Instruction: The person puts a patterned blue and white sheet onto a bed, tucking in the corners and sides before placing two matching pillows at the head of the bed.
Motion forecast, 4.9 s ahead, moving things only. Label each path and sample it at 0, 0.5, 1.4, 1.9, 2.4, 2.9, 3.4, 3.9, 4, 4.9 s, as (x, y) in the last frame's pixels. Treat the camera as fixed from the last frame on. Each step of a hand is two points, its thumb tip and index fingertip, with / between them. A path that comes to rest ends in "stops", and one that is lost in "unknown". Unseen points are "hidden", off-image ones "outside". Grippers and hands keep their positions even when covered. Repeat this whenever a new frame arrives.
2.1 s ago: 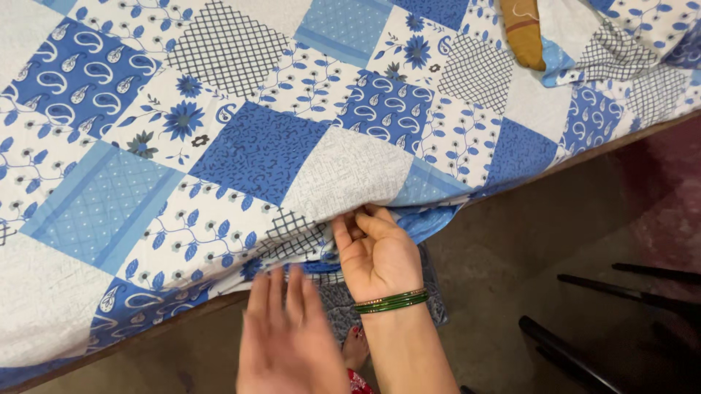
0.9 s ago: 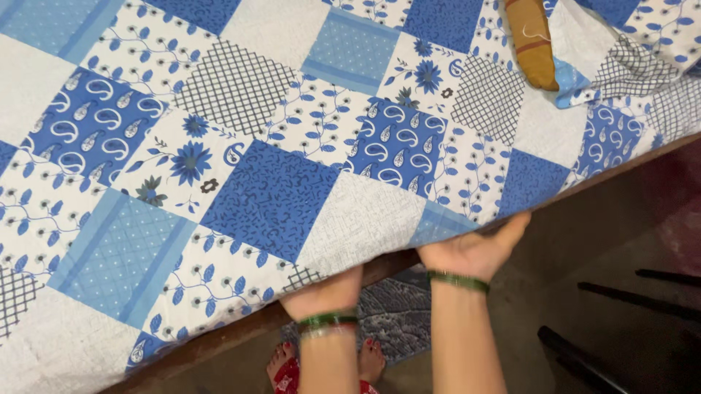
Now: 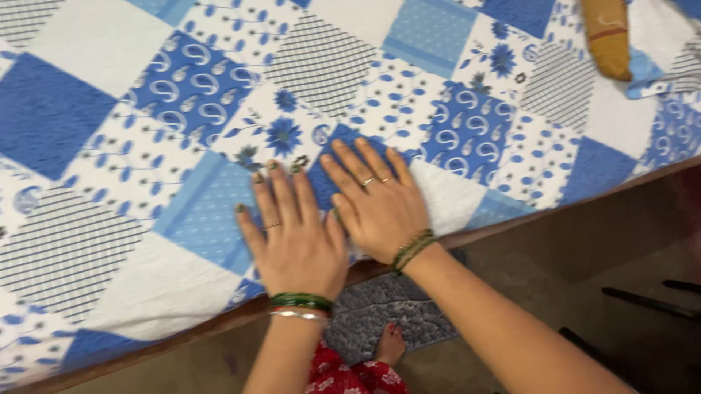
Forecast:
blue and white patchwork bedsheet: (318, 137) (191, 200) (200, 224) (190, 230) (304, 164) (319, 127) outside stops
left hand: (330, 209)/(293, 168) (136, 314)/(81, 285) outside outside (232, 284)/(178, 237) (452, 174)/(419, 134) (473, 153)/(434, 117) (461, 150)/(426, 116) (462, 148)/(427, 113) (463, 143)/(434, 102)
right hand: (334, 197)/(323, 158) (172, 317)/(183, 238) outside outside/(18, 348) (244, 281)/(260, 221) (450, 174)/(462, 134) (483, 149)/(491, 119) (478, 143)/(484, 115) stops

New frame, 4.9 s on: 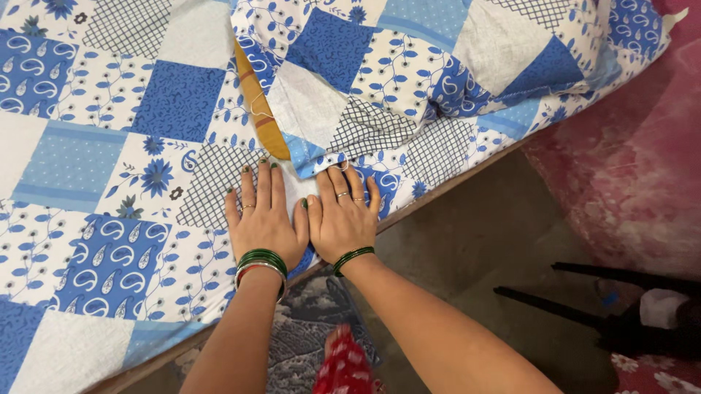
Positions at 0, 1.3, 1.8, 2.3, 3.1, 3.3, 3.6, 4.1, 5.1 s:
blue patchwork pillow with mustard inner: (416, 49) (416, 49) (340, 109) (342, 114) (326, 123) (259, 157) (117, 328) outside outside
left hand: (299, 204)/(271, 167) (264, 191)/(242, 184) (215, 149)/(163, 168) (262, 131)/(248, 125) (226, 152)/(210, 130) (143, 220)/(114, 191) outside outside outside
right hand: (311, 199)/(322, 174) (352, 174)/(351, 154) (399, 75)/(410, 59) (407, 89)/(474, 42) (406, 65)/(420, 44) (355, 89)/(370, 58) (217, 207)/(245, 162) outside outside

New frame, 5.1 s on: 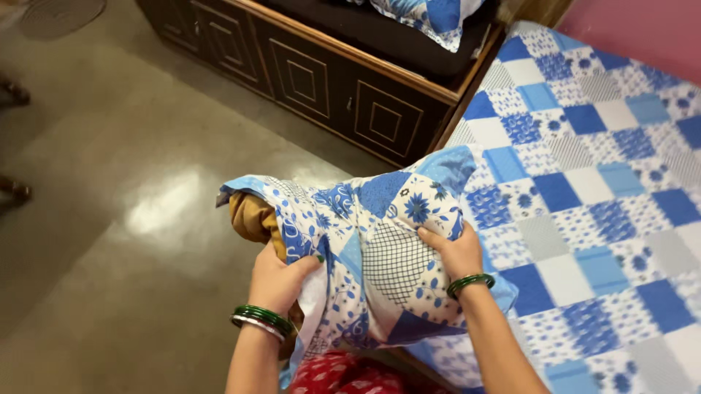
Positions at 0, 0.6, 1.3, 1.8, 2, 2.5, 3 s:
blue patchwork pillow with mustard inner: (359, 260) (300, 124) (339, 23) outside outside outside outside
left hand: (315, 256)/(308, 233) (261, 123)/(264, 111) (301, 14)/(311, 7) outside outside outside (407, 18)/outside
right hand: (422, 232)/(439, 221) (370, 144)/(396, 143) (413, 68)/(429, 72) outside outside (404, 10)/outside (415, 17)/(440, 13)

